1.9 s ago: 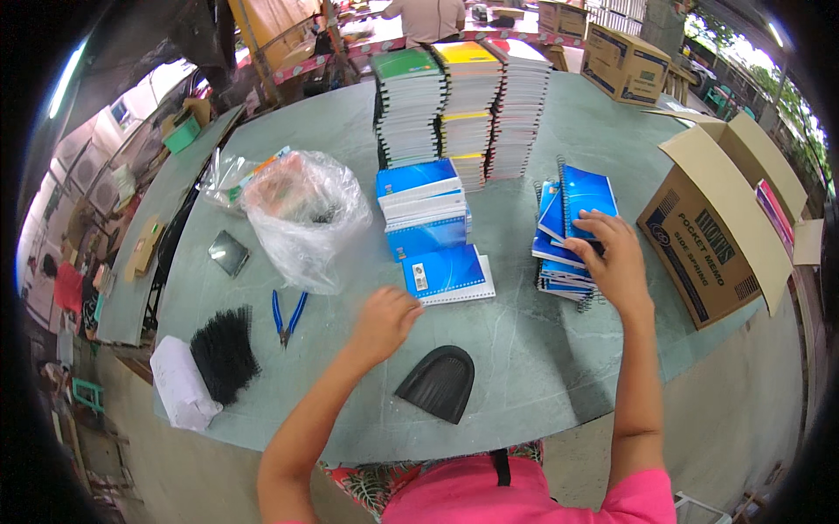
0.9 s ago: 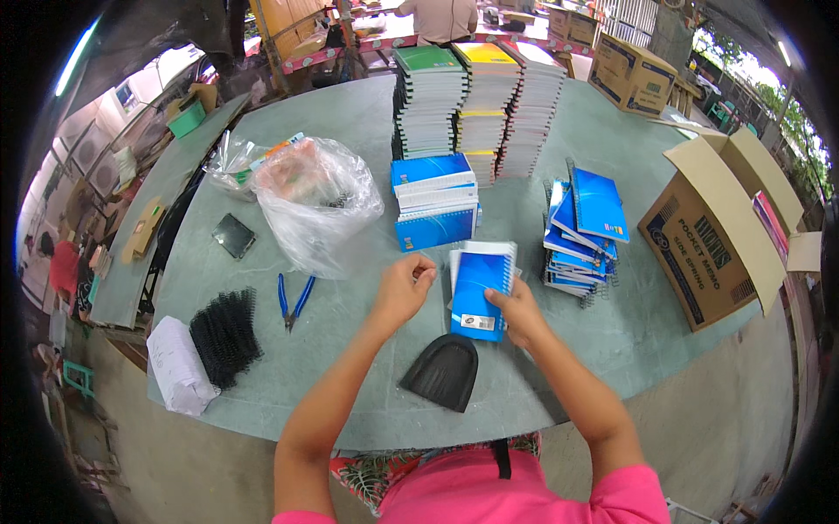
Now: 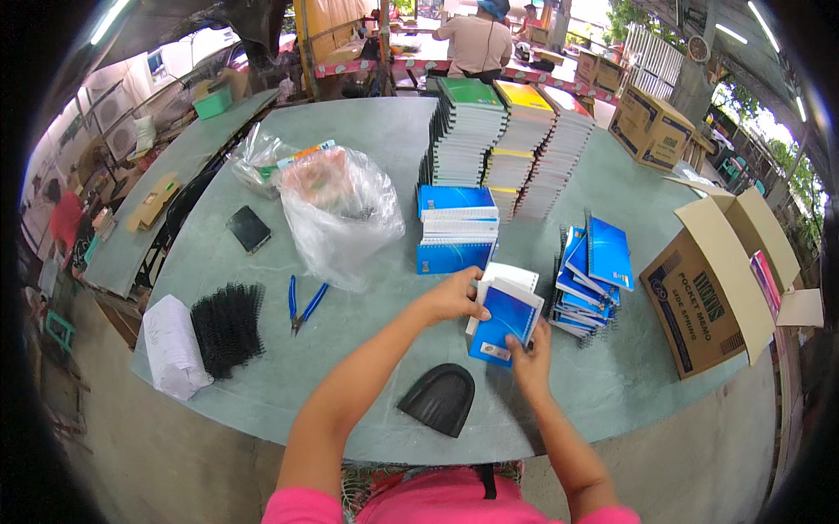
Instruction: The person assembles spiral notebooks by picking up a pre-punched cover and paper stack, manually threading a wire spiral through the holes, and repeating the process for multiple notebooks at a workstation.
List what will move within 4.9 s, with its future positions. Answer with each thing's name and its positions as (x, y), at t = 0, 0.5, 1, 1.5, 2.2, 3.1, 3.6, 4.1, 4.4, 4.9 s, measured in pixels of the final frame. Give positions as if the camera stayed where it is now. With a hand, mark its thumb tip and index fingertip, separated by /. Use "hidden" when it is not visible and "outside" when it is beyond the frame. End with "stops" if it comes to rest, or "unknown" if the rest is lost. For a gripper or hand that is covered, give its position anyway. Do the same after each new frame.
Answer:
blue punched notebook: (505, 318) (466, 323) (449, 325) (430, 338) (445, 340) (437, 341) stops
black wire spiral: hidden hidden hidden hidden hidden hidden (245, 297) (385, 335) stops
left hand: (484, 318)/(488, 287) (431, 330)/(430, 307) (428, 335)/(422, 317) (425, 351)/(421, 335) (268, 304)/(257, 301) (257, 295)/(244, 298) (248, 280)/(248, 280) (395, 339)/(389, 332) (392, 334)/(390, 324) (389, 342)/(382, 331)
right hand: (502, 340)/(520, 314) (485, 330)/(493, 313) (451, 330)/(461, 313) (427, 340)/(434, 311) (424, 347)/(433, 339) (401, 343)/(406, 334) (401, 336)/(403, 329) (407, 336)/(407, 330) (411, 338)/(406, 329) (412, 341)/(405, 332)

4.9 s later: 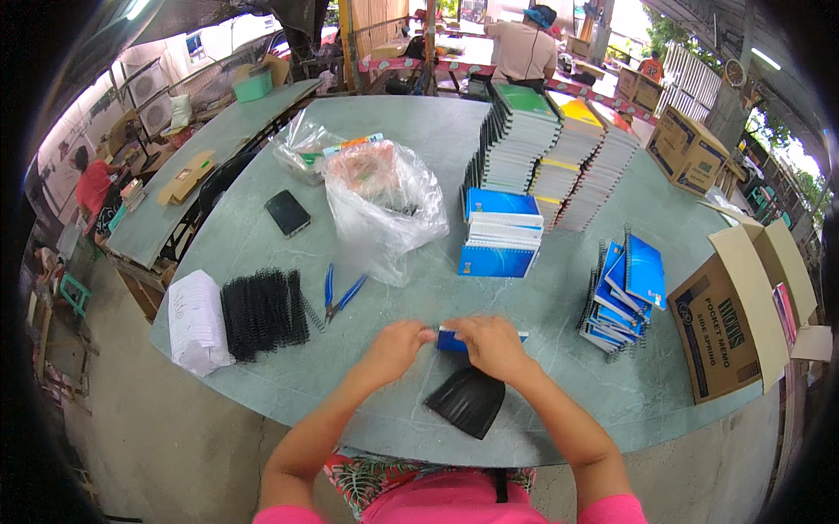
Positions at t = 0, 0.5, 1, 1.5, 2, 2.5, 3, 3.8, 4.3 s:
blue punched notebook: (481, 339) (488, 336) (493, 324) (488, 323) (475, 319) (485, 340) (501, 336) (489, 343) (489, 337)
black rubber pad: (468, 401) (468, 401) (468, 401) (468, 401) (468, 401) (450, 344) (459, 355) (459, 397) (457, 399)
black wire spiral: (422, 331) (421, 324) (433, 319) (428, 322) (415, 325) (424, 318) (434, 311) (444, 331) (442, 312)
left hand: (430, 339)/(424, 326) (424, 331)/(415, 329) (432, 327)/(427, 318) (423, 321)/(422, 315) (452, 358)/(451, 335) (439, 332)/(450, 305) (447, 335)/(454, 313) (447, 336)/(451, 323) (443, 380)/(440, 362)
right hand: (454, 340)/(448, 330) (445, 333)/(450, 320) (454, 327)/(453, 316) (447, 323)/(452, 316) (467, 329)/(473, 316) (499, 336)/(501, 327) (506, 349)/(506, 333) (494, 352)/(491, 338) (495, 347)/(494, 333)

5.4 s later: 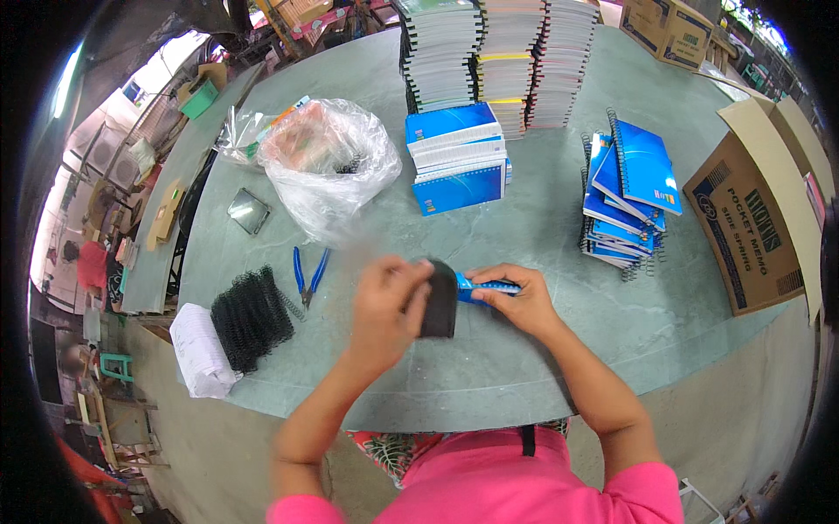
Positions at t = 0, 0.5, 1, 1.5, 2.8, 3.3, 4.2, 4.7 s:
blue punched notebook: (472, 288) (473, 288) (467, 290) (466, 277) (466, 299) (518, 218) (643, 155) (643, 155)
black rubber pad: (431, 299) (432, 291) (441, 292) (470, 325) (452, 376) stops
black wire spiral: hidden hidden hidden (447, 268) (434, 295) (524, 190) (670, 166) (670, 166)
blue punched notebook: (459, 190) (459, 190) (459, 190) (459, 190) (459, 190) (463, 191) (471, 194) (476, 240)
left hand: (416, 291)/(417, 272) (425, 290)/(423, 270) (434, 293)/(443, 273) (461, 311)/(466, 289) (493, 301)/(489, 291) (461, 208)/(456, 184) (443, 174)/(435, 152) (465, 242)/(449, 222)
right hand: (476, 293)/(473, 282) (476, 293)/(471, 280) (474, 301)/(463, 282) (475, 299)/(463, 274) (478, 302)/(469, 289) (508, 258)/(499, 242) (486, 295)/(481, 284) (495, 284)/(492, 270)

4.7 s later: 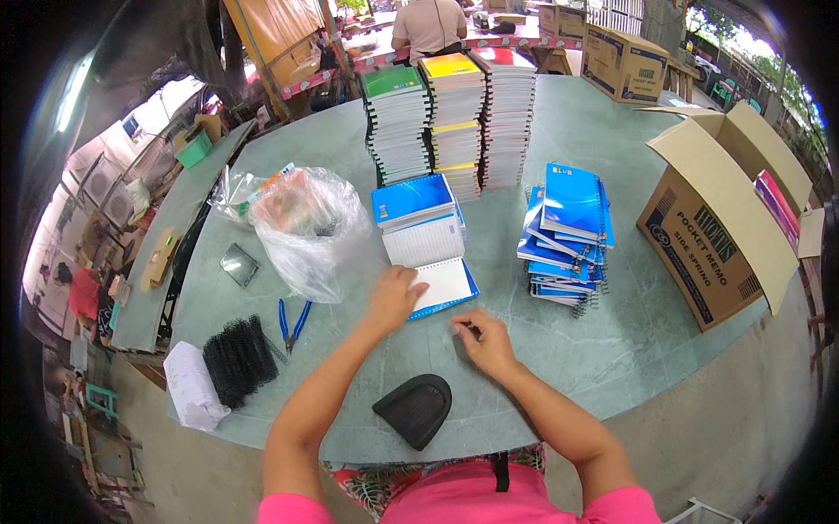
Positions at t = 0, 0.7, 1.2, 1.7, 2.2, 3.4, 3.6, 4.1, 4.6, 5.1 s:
blue punched notebook: (439, 291) (463, 283) (479, 277) (481, 300) (460, 333) (448, 336) (453, 334) (456, 339) (452, 338) (444, 338)
white punched sheets: (439, 282) (395, 262) (375, 282) stops
black wire spiral: hidden hidden hidden hidden hidden (264, 314) (344, 327) (387, 342) (388, 347) (386, 340)
left hand: (431, 294)/(418, 277) (381, 261)/(370, 249) (468, 332)/(455, 311) (304, 308)/(305, 301) (268, 329)/(262, 335) (269, 313)/(269, 309) (340, 336)/(342, 323) (392, 344)/(385, 338) (389, 350)/(385, 348) (383, 348)/(376, 343)
right hand: (458, 330)/(455, 317) (470, 304)/(488, 272) (479, 284)/(500, 264) (472, 315)/(471, 290) (449, 341)/(451, 331) (436, 342)/(438, 335) (430, 342)/(436, 332) (413, 346)/(420, 339) (415, 349)/(412, 340) (407, 349)/(404, 340)

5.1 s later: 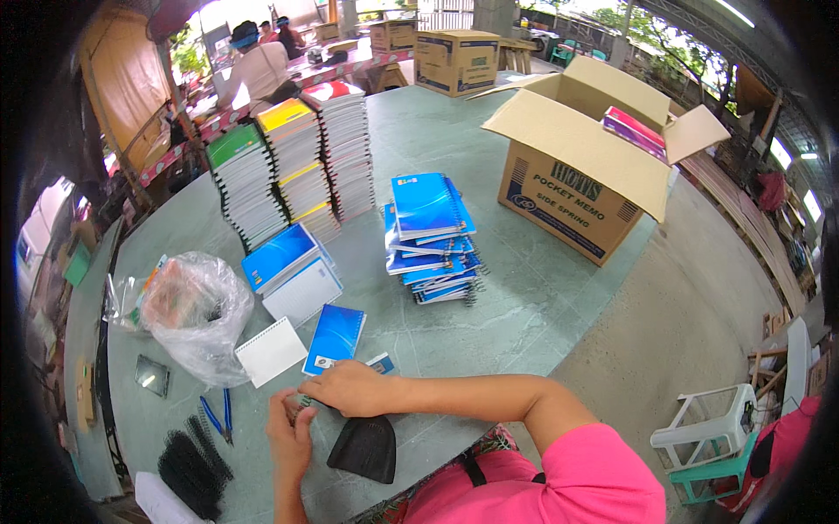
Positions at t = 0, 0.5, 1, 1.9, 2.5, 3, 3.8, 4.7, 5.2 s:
black rubber pad: (364, 448) (364, 448) (364, 448) (287, 399) (311, 410) (375, 467) (375, 467) (383, 466) (319, 419)
blue punched notebook: (353, 377) (342, 381) (347, 380) (353, 389) (352, 380) (344, 389) (347, 387) (343, 393) (349, 386)
black wire spiral: (300, 401) (290, 410) (298, 404) (332, 404) (331, 390) (311, 405) (313, 414) (288, 409) (326, 391)
left hand: (302, 409)/(294, 408) (295, 410)/(288, 403) (323, 423)/(308, 410) (283, 407)/(267, 387) (316, 424)/(304, 407) (302, 420)/(299, 412) (308, 422)/(299, 412) (375, 454)/(360, 441) (306, 418)/(294, 402)
right hand: (323, 401)/(317, 395) (312, 408)/(306, 395) (315, 404)/(304, 394) (367, 385)/(354, 379) (366, 380)/(355, 375) (365, 384)/(349, 374) (332, 408)/(324, 397) (337, 390)/(332, 384) (361, 379)/(353, 373)

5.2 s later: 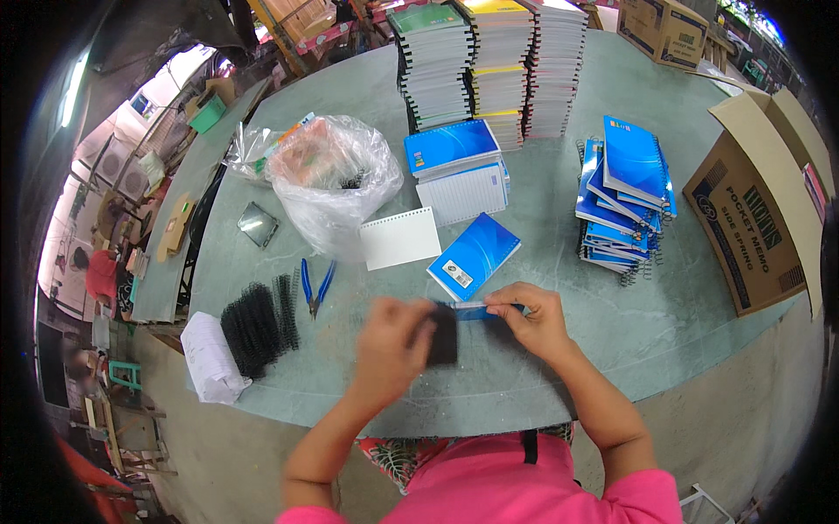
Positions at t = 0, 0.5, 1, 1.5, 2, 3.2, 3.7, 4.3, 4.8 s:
black rubber pad: (433, 334) (441, 314) (466, 323) (465, 385) stops
blue punched notebook: (478, 310) (479, 314) (474, 313) (465, 306) (465, 312) (473, 303) (473, 314) (473, 316) (644, 156)
black wire spiral: (452, 305) (466, 304) (419, 302) (447, 301) (448, 312) (469, 296) (469, 296) (467, 302) (617, 146)
left hand: (420, 326)/(416, 306) (435, 314)/(435, 292) (458, 318)/(463, 295) (478, 342)/(483, 321) (488, 319)/(493, 295) (482, 305)/(486, 284) (487, 311)/(487, 282) (485, 315)/(480, 290) (419, 268)/(415, 254)
right hand: (494, 309)/(489, 300) (486, 321)/(478, 306) (484, 324)/(469, 303) (473, 325)/(465, 301) (476, 324)/(471, 304) (478, 308)/(474, 290) (486, 310)/(484, 301) (489, 316)/(482, 301) (629, 195)/(635, 168)

